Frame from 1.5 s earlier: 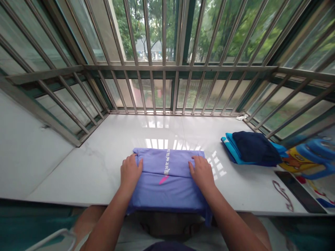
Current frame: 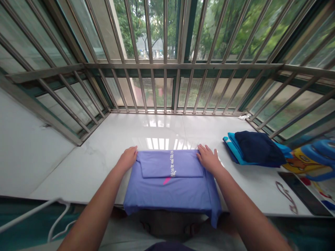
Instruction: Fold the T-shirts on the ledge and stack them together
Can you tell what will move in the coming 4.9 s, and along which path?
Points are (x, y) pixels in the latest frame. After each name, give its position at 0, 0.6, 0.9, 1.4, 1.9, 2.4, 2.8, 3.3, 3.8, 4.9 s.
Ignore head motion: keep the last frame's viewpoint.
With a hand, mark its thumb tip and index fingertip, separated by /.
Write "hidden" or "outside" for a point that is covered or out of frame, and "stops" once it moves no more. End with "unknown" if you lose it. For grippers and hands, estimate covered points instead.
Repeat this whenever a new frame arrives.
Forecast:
lavender T-shirt: (170, 181) (170, 178) (170, 178) (169, 177) (170, 180) (171, 183) (171, 184) (171, 180) (172, 178) (173, 172)
left hand: (138, 152)/(138, 148) (143, 144)/(143, 143) (145, 166)/(146, 158) (135, 199)/(140, 184) (125, 209)/(132, 203) (117, 213)/(126, 206) (117, 215)/(122, 205) (137, 160)/(140, 156) (146, 147)/(144, 146) (134, 176)/(136, 174)
right hand: (197, 154)/(197, 147) (201, 146)/(200, 143) (202, 176)/(200, 166) (216, 213)/(209, 195) (226, 215)/(218, 206) (233, 218)/(228, 210) (233, 220)/(225, 213) (210, 164)/(206, 161) (198, 150)/(197, 148) (211, 177)/(216, 176)

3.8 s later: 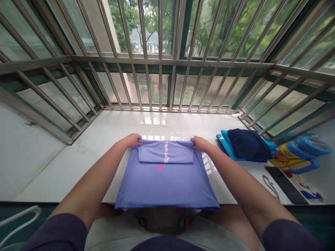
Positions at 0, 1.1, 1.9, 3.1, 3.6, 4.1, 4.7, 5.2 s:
lavender T-shirt: (166, 174) (168, 169) (174, 169) (226, 160) (239, 149) (247, 141) stops
left hand: (141, 145)/(139, 143) (128, 174)/(130, 171) (137, 182)/(138, 183) (137, 183)/(138, 184) (137, 183)/(137, 185) (137, 182)/(137, 184) (135, 182)/(136, 185) (135, 182)/(135, 187)
right hand: (192, 147)/(192, 145) (204, 172)/(208, 171) (161, 170)/(162, 161) (242, 135)/(243, 135) unknown

